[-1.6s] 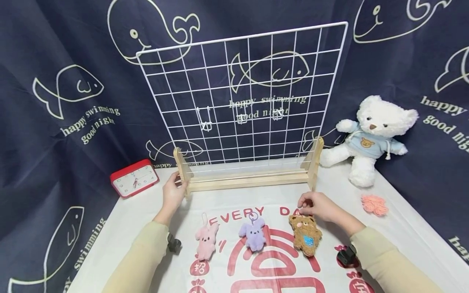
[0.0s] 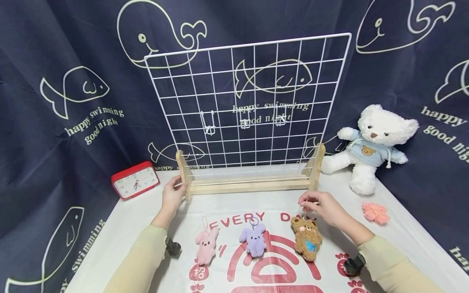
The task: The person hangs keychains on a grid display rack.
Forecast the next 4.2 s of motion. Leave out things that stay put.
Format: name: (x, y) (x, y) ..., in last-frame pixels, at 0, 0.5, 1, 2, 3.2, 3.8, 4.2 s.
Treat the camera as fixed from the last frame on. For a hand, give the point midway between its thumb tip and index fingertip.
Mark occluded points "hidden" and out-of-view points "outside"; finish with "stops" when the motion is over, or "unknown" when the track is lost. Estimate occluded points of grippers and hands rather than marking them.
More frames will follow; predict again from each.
brown bear plush keychain: (306, 238) (305, 224) (292, 199) (284, 178) (287, 157) (283, 151) (281, 151)
right hand: (306, 204) (305, 192) (300, 178) (294, 151) (295, 125) (293, 119) (293, 118)

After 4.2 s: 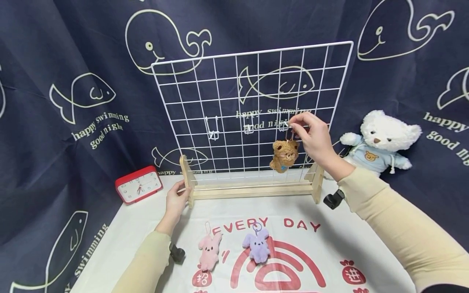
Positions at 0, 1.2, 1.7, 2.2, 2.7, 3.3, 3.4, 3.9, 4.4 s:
right hand: (296, 123) (294, 119) (298, 127) (301, 149) (294, 169) (278, 193) (275, 197) (265, 215) (261, 224)

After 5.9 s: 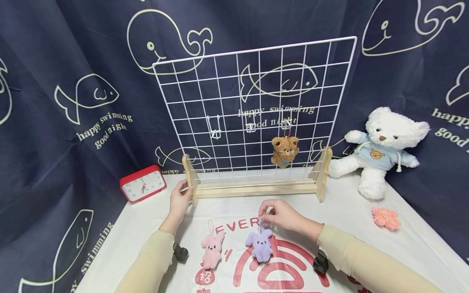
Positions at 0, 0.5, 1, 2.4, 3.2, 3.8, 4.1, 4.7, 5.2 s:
purple bunny plush keychain: (261, 245) (261, 241) (260, 230) (255, 199) (253, 181) (251, 173) (250, 170) (247, 162) (246, 157)
right hand: (265, 219) (263, 215) (263, 207) (261, 179) (260, 160) (260, 149) (260, 145) (261, 136) (260, 132)

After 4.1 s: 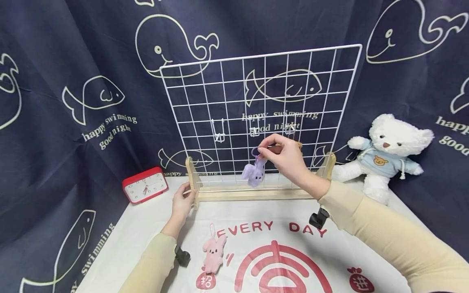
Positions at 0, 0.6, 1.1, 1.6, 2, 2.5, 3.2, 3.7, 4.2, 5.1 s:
purple bunny plush keychain: (254, 173) (251, 165) (250, 161) (251, 160) (253, 159) (253, 156) (252, 154) stops
right hand: (264, 149) (265, 140) (264, 136) (263, 134) (263, 135) (262, 132) (262, 130) (265, 131) (264, 142) (249, 181)

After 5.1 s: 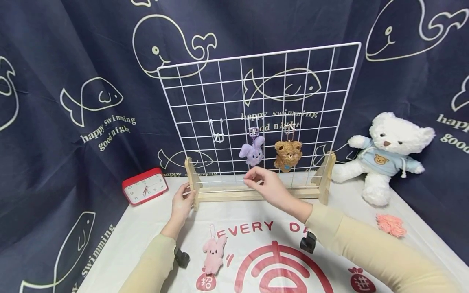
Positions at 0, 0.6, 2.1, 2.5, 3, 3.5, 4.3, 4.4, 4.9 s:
right hand: (248, 181) (239, 202) (217, 223) (216, 225) (216, 227) (218, 226) (218, 224) (218, 223) (214, 222)

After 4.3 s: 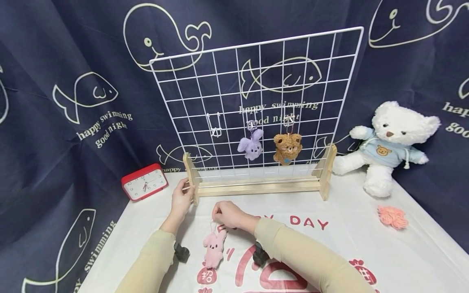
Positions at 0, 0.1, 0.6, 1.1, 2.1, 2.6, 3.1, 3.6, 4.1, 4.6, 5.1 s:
pink bunny plush keychain: (214, 248) (214, 248) (214, 248) (217, 240) (220, 206) (221, 196) (218, 181) (215, 174) (216, 166) (215, 163) (218, 161)
right hand: (218, 219) (218, 219) (214, 217) (214, 208) (218, 186) (218, 173) (217, 155) (215, 145) (215, 136) (214, 132) (217, 131)

